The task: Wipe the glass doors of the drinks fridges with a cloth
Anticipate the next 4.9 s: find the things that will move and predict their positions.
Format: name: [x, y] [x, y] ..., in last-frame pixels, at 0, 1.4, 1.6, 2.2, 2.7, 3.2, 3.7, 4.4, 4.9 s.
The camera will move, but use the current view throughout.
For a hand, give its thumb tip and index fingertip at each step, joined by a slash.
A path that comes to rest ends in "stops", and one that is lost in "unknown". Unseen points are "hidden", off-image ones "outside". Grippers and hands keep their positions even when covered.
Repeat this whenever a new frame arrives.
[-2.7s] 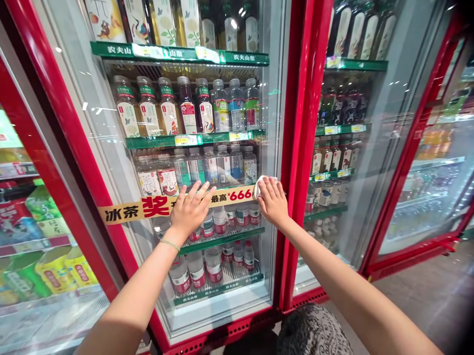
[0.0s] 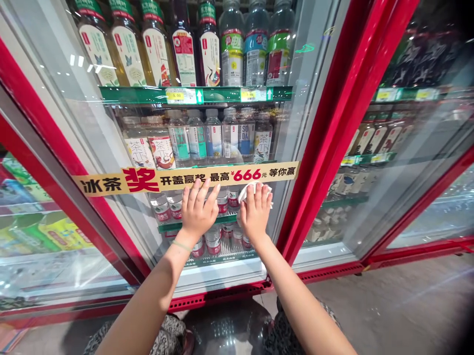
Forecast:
white wiping cloth: [250, 195] [209, 197] [206, 183] [191, 196] [188, 198] [194, 198] [188, 202] [188, 204] [203, 198]
left hand: [213, 202]/[219, 187] [169, 209]/[160, 191] [163, 211]/[156, 194] [156, 208]/[157, 195] stops
right hand: [243, 203]/[249, 187] [207, 207]/[195, 193] [206, 200]/[194, 185] [191, 209]/[169, 203] [193, 209]/[171, 202] [195, 211]/[175, 203] [193, 213]/[172, 205] [194, 215]/[171, 209] [198, 210]/[180, 202]

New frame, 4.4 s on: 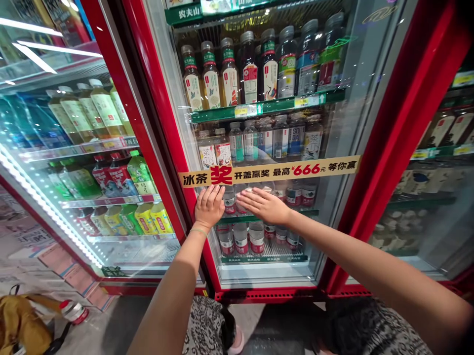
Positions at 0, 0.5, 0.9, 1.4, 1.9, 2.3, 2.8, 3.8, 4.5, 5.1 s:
white wiping cloth: [250, 196] [263, 191] [266, 194] [276, 182] [259, 190] [238, 185] [219, 196] [214, 203] [228, 226] [243, 207]
left hand: [221, 201]/[223, 189] [221, 201]/[223, 189] [221, 201]/[223, 189] [220, 201]/[223, 189] [220, 201]/[223, 189] [213, 206]/[218, 192] [200, 214]/[199, 198] [195, 222]/[199, 213] [193, 218]/[199, 208] [216, 197]/[225, 183]
right hand: [253, 206]/[240, 199] [257, 202]/[246, 194] [261, 205]/[251, 196] [270, 195]/[266, 181] [256, 202]/[251, 187] [240, 197]/[231, 184] [219, 204]/[203, 196] [215, 216]/[200, 210] [230, 232]/[214, 229] [245, 220]/[232, 213]

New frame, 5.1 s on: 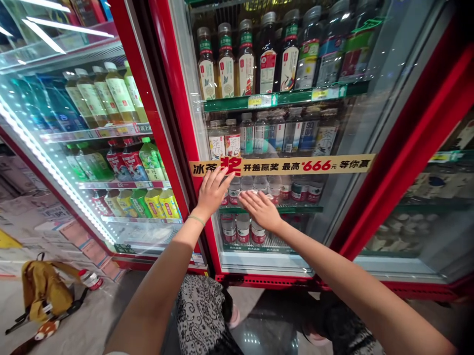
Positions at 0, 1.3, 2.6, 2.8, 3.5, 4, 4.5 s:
white wiping cloth: [250, 198] [320, 188] [289, 206] [319, 190] [304, 221] [241, 196] [222, 214]
left hand: [225, 186]/[234, 174] [239, 190]/[237, 175] [240, 190]/[234, 176] [240, 192]/[235, 177] [251, 224]/[253, 213] [226, 227]/[227, 220] [213, 234]/[216, 229]
right hand: [251, 211]/[239, 203] [306, 198]/[301, 185] [291, 212]/[289, 198] [305, 202]/[312, 187] [301, 227]/[294, 217] [239, 209]/[235, 195] [229, 225]/[216, 218]

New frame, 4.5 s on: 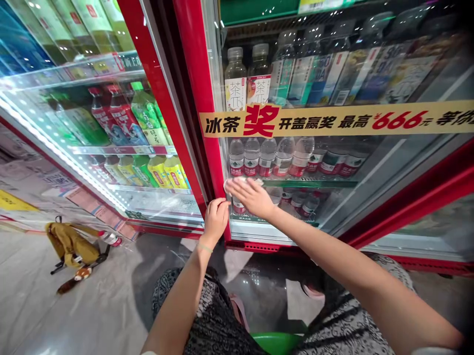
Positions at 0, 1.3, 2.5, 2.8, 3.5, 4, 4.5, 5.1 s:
white wiping cloth: [237, 186] [249, 196] [229, 176] [232, 189] [231, 155] [235, 167] [253, 161] [270, 190]
left hand: [225, 207]/[230, 202] [224, 197]/[225, 190] [215, 196]/[218, 191] [216, 196]/[217, 191] [220, 196]/[220, 192] [221, 196]/[221, 193] [222, 196]/[223, 193] [229, 200]/[232, 195]
right hand: [244, 199]/[231, 191] [253, 204]/[238, 200] [239, 191]/[224, 184] [241, 194]/[226, 188] [237, 175]/[223, 161] [241, 185]/[228, 173] [256, 181]/[243, 170] [272, 194]/[259, 187]

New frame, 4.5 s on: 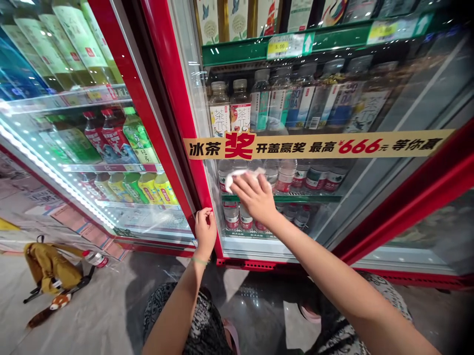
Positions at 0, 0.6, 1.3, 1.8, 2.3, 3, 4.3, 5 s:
white wiping cloth: [238, 179] [256, 207] [299, 160] [326, 160] [359, 158] [314, 221] [348, 222] [342, 218]
left hand: [210, 213]/[211, 210] [218, 217]/[221, 212] [237, 221]/[244, 217] [254, 224]/[265, 218] [272, 218]/[285, 209] [268, 227]/[281, 218] [268, 230]/[281, 223] [269, 231]/[281, 223]
right hand: [242, 198]/[228, 188] [259, 211]/[246, 204] [294, 183]/[289, 166] [313, 184]/[312, 168] [341, 178]/[348, 160] [308, 228]/[305, 219] [320, 228]/[328, 217] [321, 229]/[326, 216]

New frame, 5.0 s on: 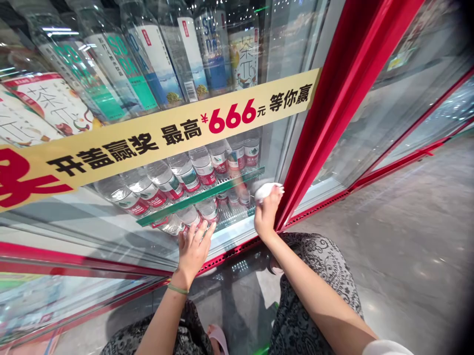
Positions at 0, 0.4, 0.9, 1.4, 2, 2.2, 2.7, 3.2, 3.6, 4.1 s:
white wiping cloth: [267, 190] [256, 198] [239, 207] [227, 215] [200, 220] [211, 215] [213, 209] [193, 217] [207, 208] [181, 226]
left hand: [207, 235]/[213, 224] [208, 236]/[214, 225] [207, 236]/[213, 225] [189, 237]/[188, 227] [165, 251]/[165, 238] [161, 255]/[160, 242] [160, 250]/[161, 238] [155, 252]/[160, 240] [147, 251]/[152, 244] [148, 251]/[153, 246]
right hand: [255, 208]/[254, 194] [250, 213]/[243, 203] [236, 220]/[228, 216] [230, 225]/[216, 221] [208, 233]/[193, 227] [213, 226]/[204, 221] [211, 224]/[206, 213] [201, 224]/[192, 218] [209, 220]/[201, 212] [194, 230]/[187, 225]

